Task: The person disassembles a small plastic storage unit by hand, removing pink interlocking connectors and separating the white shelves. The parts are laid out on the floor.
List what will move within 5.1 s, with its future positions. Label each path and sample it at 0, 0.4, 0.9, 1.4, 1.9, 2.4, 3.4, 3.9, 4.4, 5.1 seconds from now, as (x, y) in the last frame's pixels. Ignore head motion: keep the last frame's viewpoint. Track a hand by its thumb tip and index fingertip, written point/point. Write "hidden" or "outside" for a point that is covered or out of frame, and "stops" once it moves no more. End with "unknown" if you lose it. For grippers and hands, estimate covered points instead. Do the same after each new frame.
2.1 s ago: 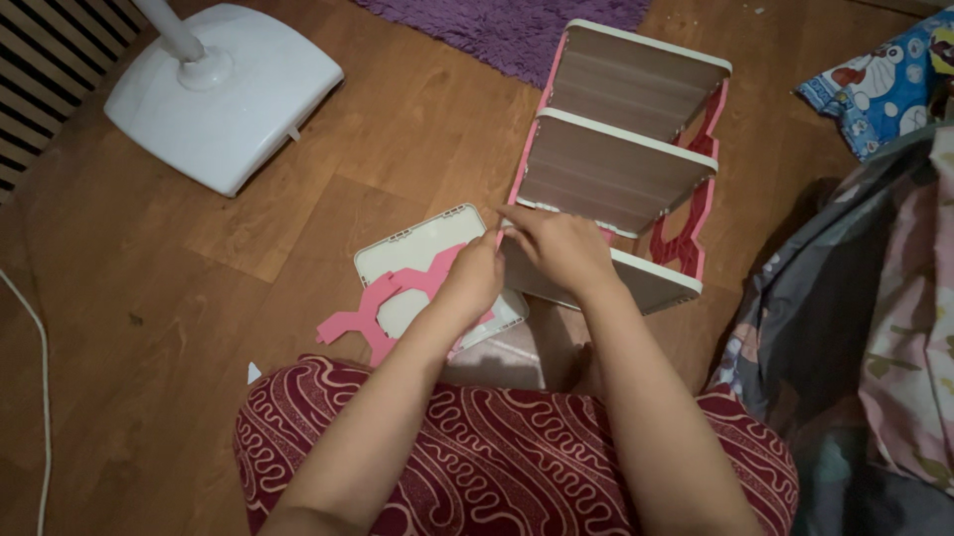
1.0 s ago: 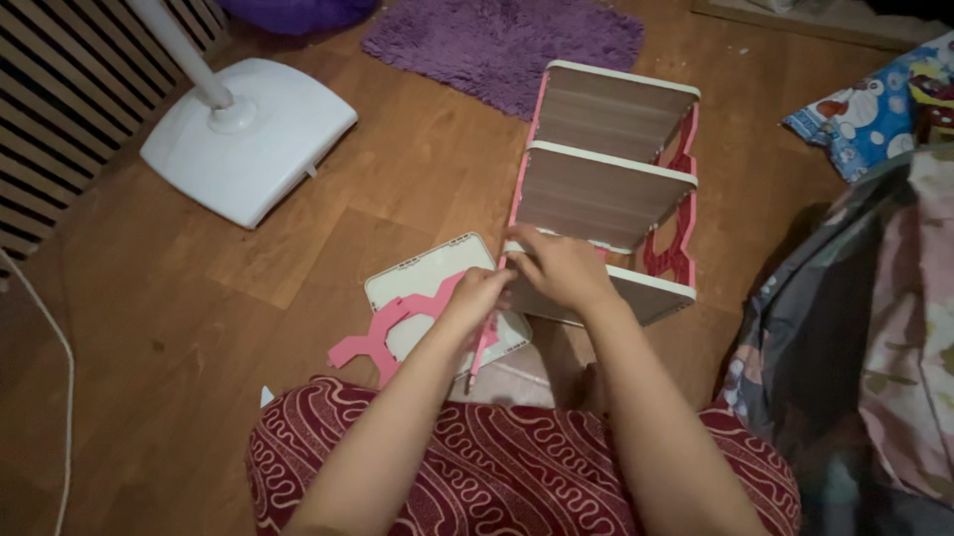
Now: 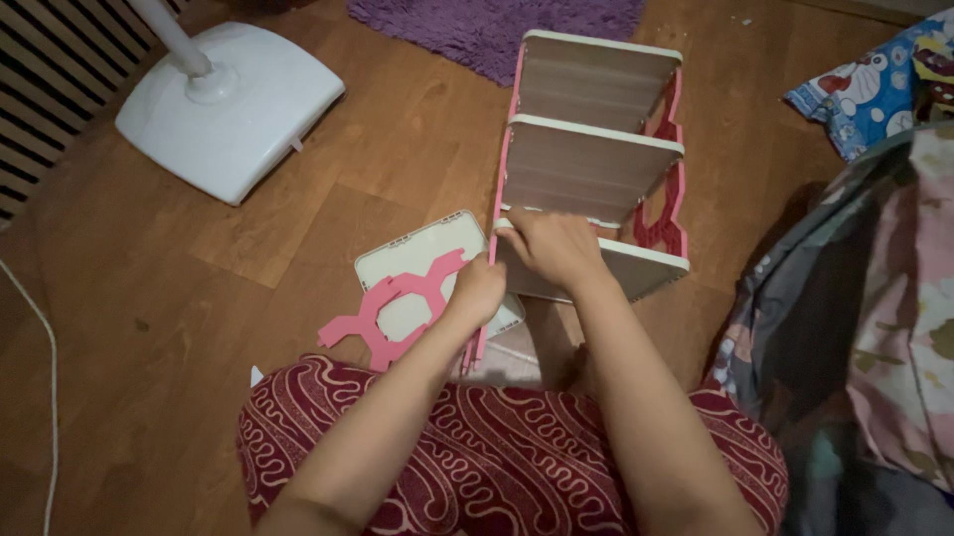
pink and white plastic storage unit: (592, 164) (580, 165) (496, 145) (496, 143) (494, 139) (495, 139) (451, 128) (462, 137) (458, 136) (469, 135)
pink X-shaped connector: (481, 320) (505, 329) (554, 319) (549, 319) (540, 323) (541, 327) (554, 303) (554, 316) (556, 321) (524, 340)
white plastic shelf panel: (604, 268) (598, 261) (572, 201) (573, 200) (575, 204) (574, 205) (527, 194) (540, 200) (536, 199) (497, 236)
left hand: (499, 263)/(496, 263) (504, 262)/(501, 262) (509, 240)/(528, 239) (551, 209)/(523, 196) (548, 218)/(527, 216) (545, 220)/(527, 219) (501, 197)/(486, 193) (428, 210)/(430, 214) (459, 216)/(469, 223) (489, 178)/(474, 198)
right hand: (502, 234)/(516, 229) (507, 241)/(514, 215) (522, 256)/(528, 254) (499, 270)/(495, 270) (498, 263)/(497, 278) (505, 268)/(501, 279) (546, 237)/(545, 255) (576, 270)/(572, 277) (577, 284)/(581, 286) (546, 213)/(557, 183)

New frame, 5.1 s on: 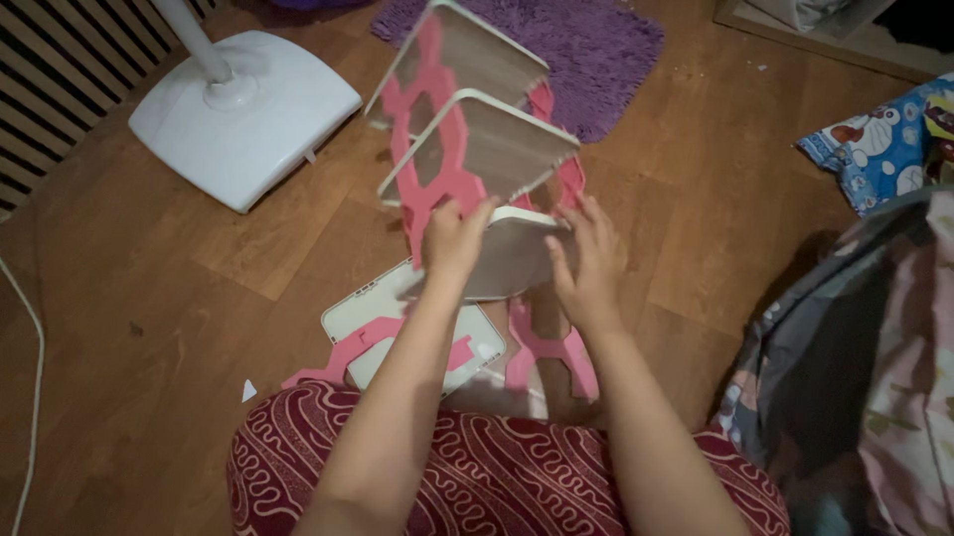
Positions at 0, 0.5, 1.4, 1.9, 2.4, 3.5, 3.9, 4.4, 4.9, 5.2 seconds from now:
pink and white plastic storage unit: (477, 156) (545, 162) (617, 222) (645, 277) (647, 285) (632, 259) (649, 270) (655, 257) (621, 236) (614, 229)
white plastic shelf panel: (499, 256) (469, 234) (490, 218) (514, 223) (519, 225) (497, 222) (509, 220) (505, 196) (479, 206) (475, 203)
pink X-shaped connector: hidden hidden (550, 157) (594, 194) (597, 196) (585, 179) (608, 174) (621, 141) (562, 143) (550, 148)
pink X-shaped connector: (444, 191) (511, 179) (556, 208) (576, 246) (578, 250) (574, 236) (596, 238) (580, 256) (542, 275) (540, 282)
left hand: (494, 200)/(478, 219) (551, 240)/(523, 220) (506, 273)/(495, 231) (501, 284)/(507, 215) (494, 277)/(501, 222) (474, 262)/(473, 229) (474, 271)/(479, 231) (483, 263)/(477, 231) (473, 303)/(479, 248) (482, 284)/(468, 246)
right hand: (549, 239)/(562, 210) (542, 281)/(551, 276) (530, 280)/(529, 240) (517, 275)/(516, 251) (496, 270)/(515, 258) (596, 232)/(658, 201) (645, 209)/(683, 199) (679, 205)/(695, 204) (618, 223)/(634, 210) (612, 230)/(632, 219)

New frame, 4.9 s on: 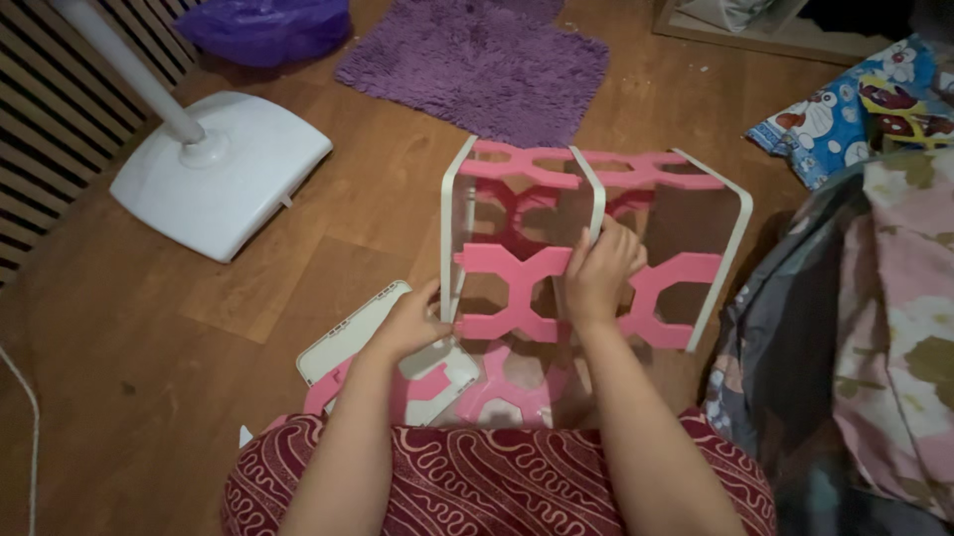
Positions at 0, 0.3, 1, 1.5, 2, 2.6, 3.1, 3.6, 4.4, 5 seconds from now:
pink and white plastic storage unit: (589, 246) (581, 240) (580, 247) (581, 247) (584, 260) (582, 261) (583, 268) (576, 266) (597, 273) (600, 277)
white plastic shelf panel: (453, 231) (449, 229) (456, 251) (456, 248) (459, 268) (460, 276) (461, 288) (458, 301) (493, 344) (489, 348)
pink X-shaped connector: (522, 164) (510, 170) (515, 224) (515, 221) (518, 244) (514, 250) (517, 256) (514, 260) (545, 293) (547, 296)
pink X-shaped connector: (519, 292) (517, 299) (522, 341) (519, 341) (520, 358) (518, 361) (520, 370) (517, 371) (554, 399) (553, 400)
left hand: (456, 327)/(456, 272) (462, 307)/(445, 272) (463, 286)/(445, 250) (468, 277)/(447, 252) (484, 318)/(479, 260) (483, 319)/(474, 277) (479, 326)/(477, 269) (473, 282)/(444, 236) (494, 295)/(478, 248) (489, 301)/(478, 253)
right hand: (584, 234)/(598, 220) (579, 241)/(597, 228) (585, 319)/(589, 304) (507, 287)/(519, 240) (483, 302)/(472, 269) (479, 309)/(469, 275) (486, 315)/(477, 279) (490, 292)/(496, 255) (494, 288)/(486, 253) (493, 289)/(486, 260)

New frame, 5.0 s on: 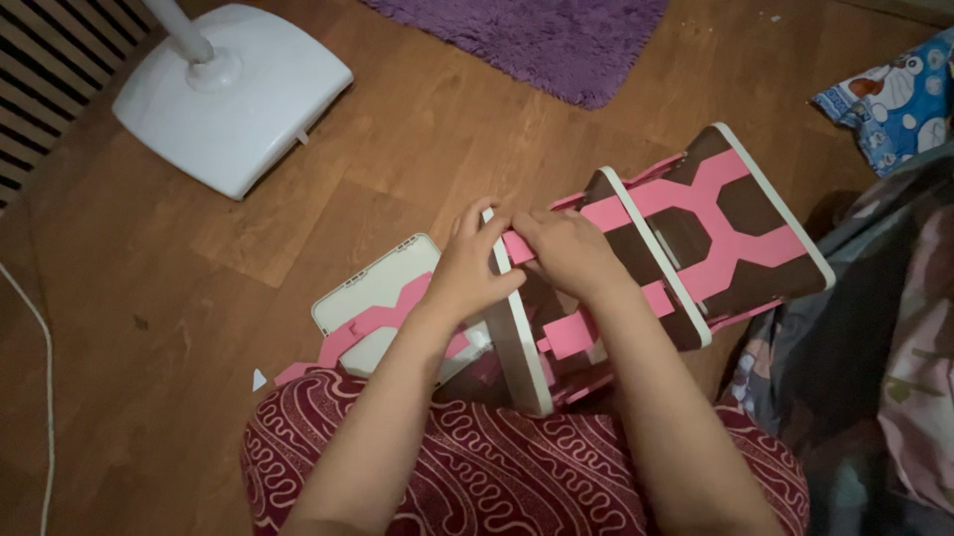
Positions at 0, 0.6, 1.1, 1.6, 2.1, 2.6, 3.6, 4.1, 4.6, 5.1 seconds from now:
pink and white plastic storage unit: (653, 261) (658, 258) (654, 254) (651, 257) (718, 281) (716, 273) (705, 263) stops
white plastic shelf panel: (516, 325) (524, 323) (529, 328) (528, 333) (511, 328) (446, 293) (479, 213) (458, 238) (470, 236) (478, 227)
pink X-shaped connector: (566, 203) (566, 204) (561, 204) (553, 207) (514, 226) (480, 168) (535, 153) (470, 191) (473, 202) (468, 201)
pink X-shaped connector: (587, 275) (593, 275) (595, 273) (595, 271) (634, 285) (630, 282) (639, 270) stops
pink X-shaped connector: (586, 389) (597, 389) (605, 386) (603, 386) (616, 391) (599, 398) (614, 384) stops
left hand: (519, 274)/(510, 220) (529, 274)/(514, 213) (534, 278)/(509, 212) (531, 279)/(508, 219) (499, 262)/(476, 220) (398, 230)/(395, 203) (472, 207)/(440, 184) (446, 224)/(440, 209) stops
right hand: (524, 260)/(519, 228) (530, 266)/(530, 229) (529, 271)/(524, 227) (533, 269)/(523, 242) (566, 247)/(574, 224) (533, 270)/(561, 238) (519, 179)/(510, 186) (467, 216)/(453, 238) (474, 214)/(466, 255) (467, 223)/(460, 258)

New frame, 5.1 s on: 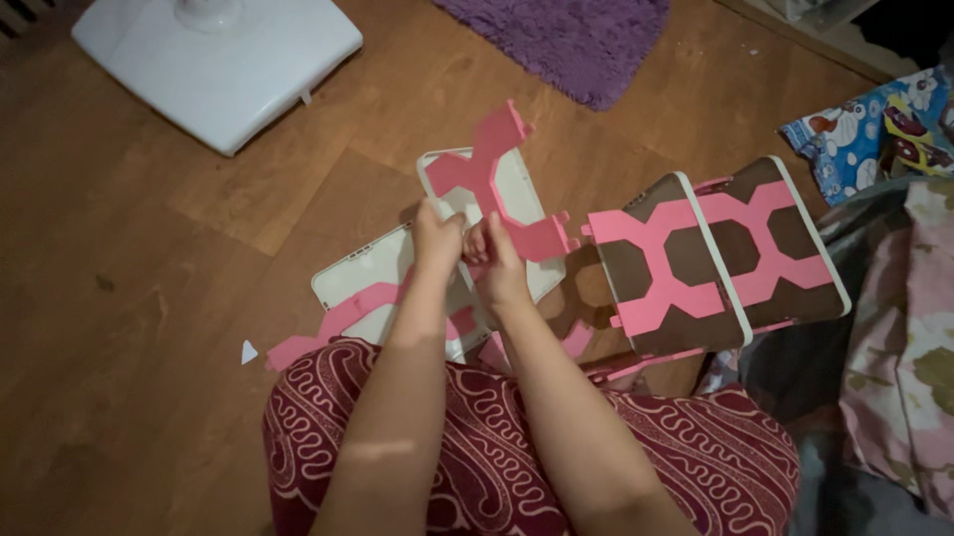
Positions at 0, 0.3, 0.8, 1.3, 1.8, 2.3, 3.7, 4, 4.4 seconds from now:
white plastic shelf panel: (492, 220) (452, 165) (400, 155) (439, 139) (474, 160) (488, 156) (396, 216) (398, 210) (405, 217)
pink X-shaped connector: (492, 194) (488, 191) (469, 196) (470, 242) (483, 266) (463, 272) (466, 257) (474, 263) (484, 266)
left hand: (461, 217)/(451, 197) (437, 200)/(423, 181) (410, 197)/(391, 183) (426, 214)/(429, 163) (438, 219)/(448, 176) (462, 203)/(448, 183) (375, 261)/(358, 275) (388, 249)/(362, 278) (413, 217)/(377, 211)
right hand: (497, 215)/(484, 250) (500, 220)/(474, 229) (507, 236)/(530, 241) (460, 228)/(478, 186) (456, 235)/(457, 244) (435, 255)/(439, 245) (505, 268)/(505, 262) (504, 276)/(506, 272) (473, 286)/(469, 277)

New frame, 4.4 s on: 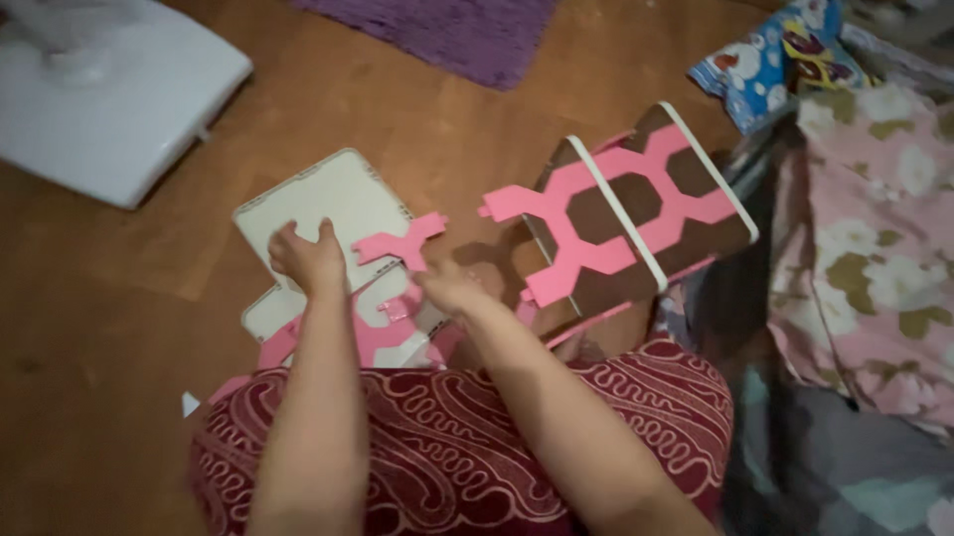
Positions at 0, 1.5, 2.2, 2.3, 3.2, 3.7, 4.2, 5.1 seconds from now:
pink and white plastic storage unit: (623, 216) (663, 202) (642, 201) (642, 198) (586, 122) (571, 109) (610, 169) (611, 174)
pink X-shaped connector: (563, 231) (544, 260) (442, 288) (441, 289) (498, 290) stops
pink X-shaped connector: (589, 323) (583, 328) (564, 328) (561, 329) (482, 257) (465, 231) (518, 244) (512, 274)
left hand: (328, 222)/(291, 223) (538, 207)/(520, 183) (435, 261)/(416, 244) (431, 263)/(412, 250) (457, 217)/(479, 213) (468, 207)/(472, 167) (535, 241)/(528, 182) (535, 244)/(520, 227)
right hand: (403, 278)/(400, 269) (598, 189)/(602, 152) (608, 200)/(611, 200) (615, 199)/(619, 198) (656, 169)/(650, 173) (584, 199)/(574, 204) (547, 259)/(560, 269) (539, 207)/(550, 197)

